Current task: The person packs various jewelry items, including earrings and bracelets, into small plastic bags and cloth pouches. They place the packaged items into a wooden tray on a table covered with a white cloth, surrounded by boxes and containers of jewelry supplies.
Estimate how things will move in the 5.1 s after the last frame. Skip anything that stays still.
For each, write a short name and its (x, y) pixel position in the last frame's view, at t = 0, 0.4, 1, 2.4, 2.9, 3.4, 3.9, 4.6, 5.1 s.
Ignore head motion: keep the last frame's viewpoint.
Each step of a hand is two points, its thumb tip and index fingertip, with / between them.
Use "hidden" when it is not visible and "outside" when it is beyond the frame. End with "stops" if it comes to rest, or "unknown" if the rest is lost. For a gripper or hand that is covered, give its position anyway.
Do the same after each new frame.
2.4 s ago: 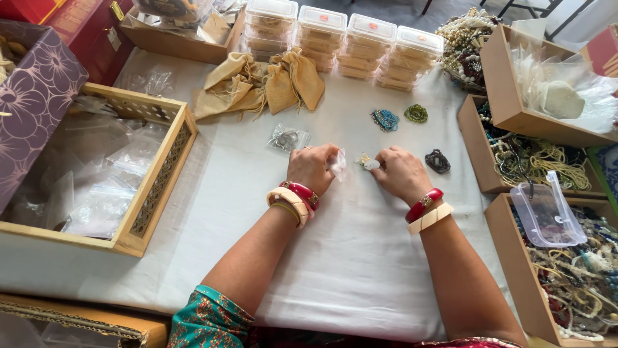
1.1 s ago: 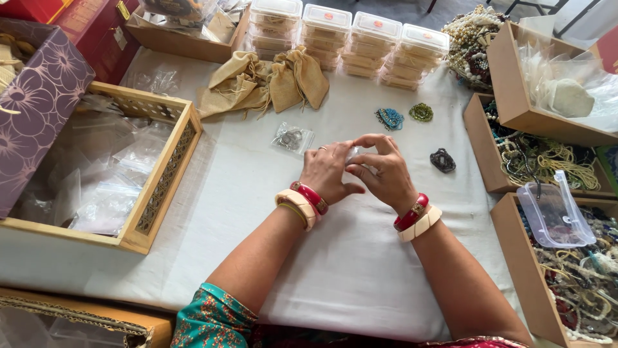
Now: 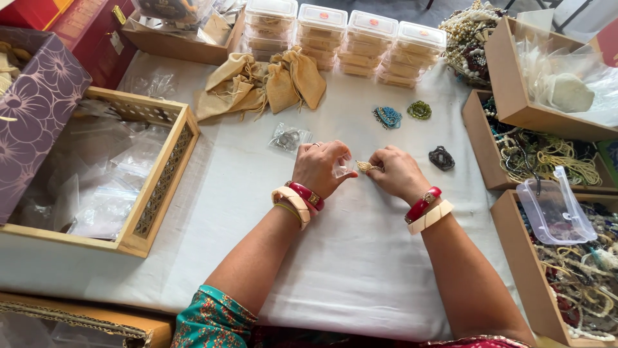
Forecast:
cream bead bracelet with round tag: (364, 166) (377, 138) (344, 160) (335, 164) (338, 166) (349, 156) (340, 160) (340, 157) (339, 164)
left hand: (359, 175)/(346, 158) (359, 176)/(346, 156) (360, 173)/(348, 153) (355, 168)/(349, 156) (357, 172)/(352, 159) (361, 174)/(352, 152) (356, 166)/(349, 148) stops
right hand: (368, 171)/(373, 165) (381, 137)/(384, 126) (344, 161)/(355, 151) (348, 164)/(349, 158) (343, 174)/(343, 146) (359, 154)/(360, 150) (350, 169)/(351, 148) (344, 162)/(346, 141) (351, 170)/(340, 163)

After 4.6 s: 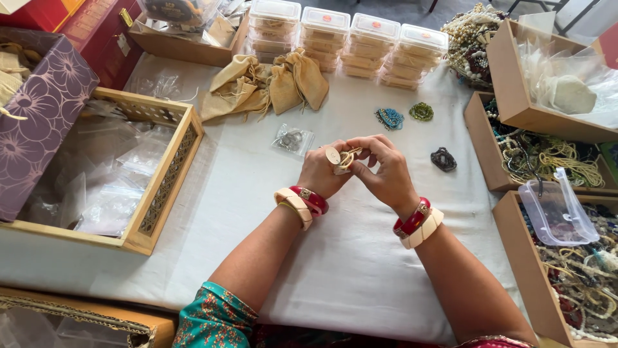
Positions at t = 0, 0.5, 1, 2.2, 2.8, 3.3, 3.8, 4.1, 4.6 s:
small clear zip bag: (343, 167) (343, 165) (356, 153) (352, 161) (357, 153) (360, 155) (354, 155) (360, 157) (357, 151)
cream bead bracelet with round tag: (344, 159) (342, 166) (356, 149) (346, 164) (352, 159) (359, 162) (351, 158) (357, 161) (352, 153)
left hand: (360, 166)/(353, 151) (357, 165)/(354, 154) (364, 164)/(360, 141) (362, 170)/(366, 144) (361, 167)/(364, 153) (358, 155)/(356, 150) (361, 163)/(351, 153) (360, 164)/(352, 153) (348, 145)/(347, 143)
right hand: (348, 164)/(349, 143) (354, 172)/(344, 165) (361, 152)/(363, 144) (358, 165)/(361, 152) (362, 158)/(366, 152) (372, 151)/(371, 150) (367, 153)/(366, 150) (371, 147)/(370, 147) (371, 145)/(368, 145)

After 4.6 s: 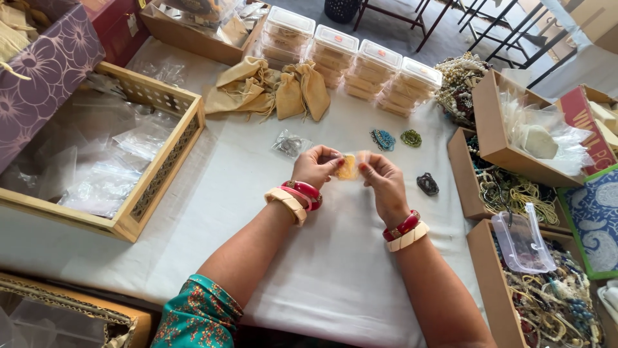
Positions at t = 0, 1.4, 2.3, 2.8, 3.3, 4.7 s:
small clear zip bag: (351, 166) (254, 156) (263, 164) stops
cream bead bracelet with round tag: (346, 167) (249, 155) (260, 162) stops
small clear zip bag: hidden hidden hidden hidden (109, 98) (343, 178)
left hand: (343, 159)/(341, 158) (245, 143)/(241, 139) (244, 81)/(220, 62) (138, 156)/(134, 151) (94, 83)/(110, 102) (345, 176)/(345, 177)
right hand: (365, 162)/(362, 162) (362, 170)/(361, 165) (370, 167)/(363, 167) (363, 173)/(359, 170) (361, 169)/(357, 165) (346, 187)/(352, 180)

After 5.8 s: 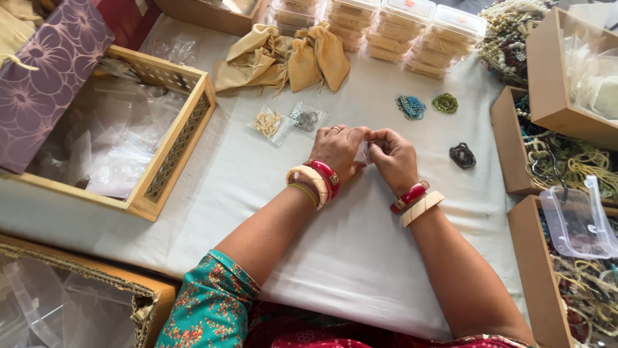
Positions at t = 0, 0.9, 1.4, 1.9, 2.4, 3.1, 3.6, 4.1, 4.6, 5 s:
small clear zip bag: (364, 152) (353, 152) (353, 152) (359, 155) (364, 151) (370, 149) (363, 144) (374, 140) (368, 141) (374, 145)
dark grey bead bracelet: (463, 156) (463, 156) (455, 160) (407, 139) (382, 137) (371, 143) (362, 142) (374, 143) (366, 144) (372, 149)
left hand: (364, 165)/(366, 131) (357, 154)/(358, 144) (361, 152)/(358, 140) (365, 154)/(364, 143) (373, 152)/(370, 141) (370, 151)/(373, 135) (377, 155)/(375, 127) (381, 157)/(388, 144) (382, 157)/(388, 143) (378, 149)/(386, 144)
right hand: (371, 145)/(368, 139) (409, 133)/(407, 131) (462, 158)/(467, 151) (421, 130)/(422, 123) (393, 135)/(396, 120) (373, 144)/(381, 127) (385, 156)/(365, 147) (388, 134)/(391, 115) (382, 148)/(382, 139) (388, 145)/(388, 136)

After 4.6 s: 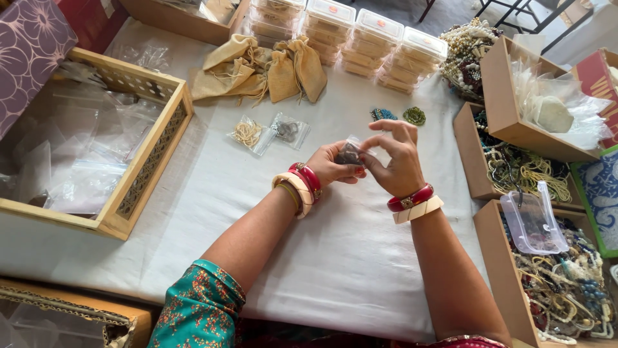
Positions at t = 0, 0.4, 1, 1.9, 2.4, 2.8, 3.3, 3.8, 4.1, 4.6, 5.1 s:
small clear zip bag: (350, 152) (354, 156) (357, 154) (361, 160) (276, 110) (267, 115) stops
dark grey bead bracelet: (348, 155) (352, 160) (353, 156) (360, 160) (273, 109) (263, 114) stops
small clear zip bag: hidden hidden hidden hidden hidden hidden hidden hidden hidden (115, 52) (334, 138)
left hand: (361, 167)/(365, 154) (357, 159)/(364, 154) (356, 160)/(355, 152) (354, 163)/(355, 150) (263, 97)/(265, 96) (235, 82)/(237, 75) (188, 61)/(221, 32) (123, 132)/(123, 114) (105, 117)/(107, 113) (102, 41)/(97, 39) (336, 147)/(334, 137)
right hand: (362, 158)/(362, 149) (367, 156)/(367, 147) (375, 151)/(373, 150) (376, 141)/(375, 145) (385, 137)/(375, 141) (384, 132)/(370, 141) (395, 126)/(367, 138) (367, 145)/(369, 154) (376, 144)/(375, 155) (371, 140)/(371, 150) (342, 152)/(342, 133)

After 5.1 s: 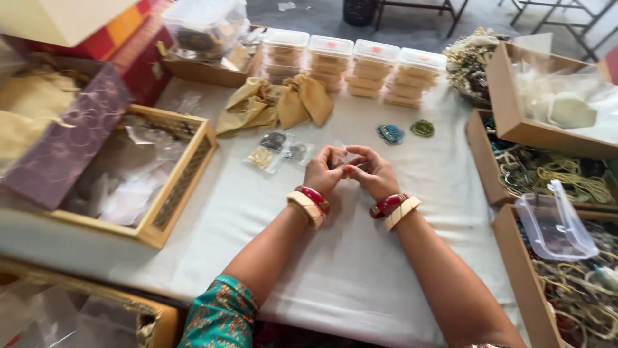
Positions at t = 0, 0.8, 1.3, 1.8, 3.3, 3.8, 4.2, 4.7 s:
small clear zip bag: (342, 156) (352, 176) (346, 164) (350, 172) (350, 163) (351, 168) (350, 165) (338, 151)
blue bead bracelet: (390, 134) (390, 134) (390, 134) (390, 134) (383, 145) (357, 161) (342, 154) (335, 159)
left hand: (346, 164)/(343, 155) (355, 190)/(347, 151) (337, 168)/(340, 157) (334, 174)/(341, 154) (353, 171)/(346, 150) (352, 167)/(345, 151) (357, 167)/(346, 146) (356, 169)/(335, 134)
right hand: (348, 168)/(348, 150) (355, 160)/(362, 172) (349, 170)/(353, 168) (354, 169)/(359, 170) (379, 152)/(385, 144) (361, 164)/(362, 155) (349, 155)/(348, 142) (347, 152)/(346, 124)

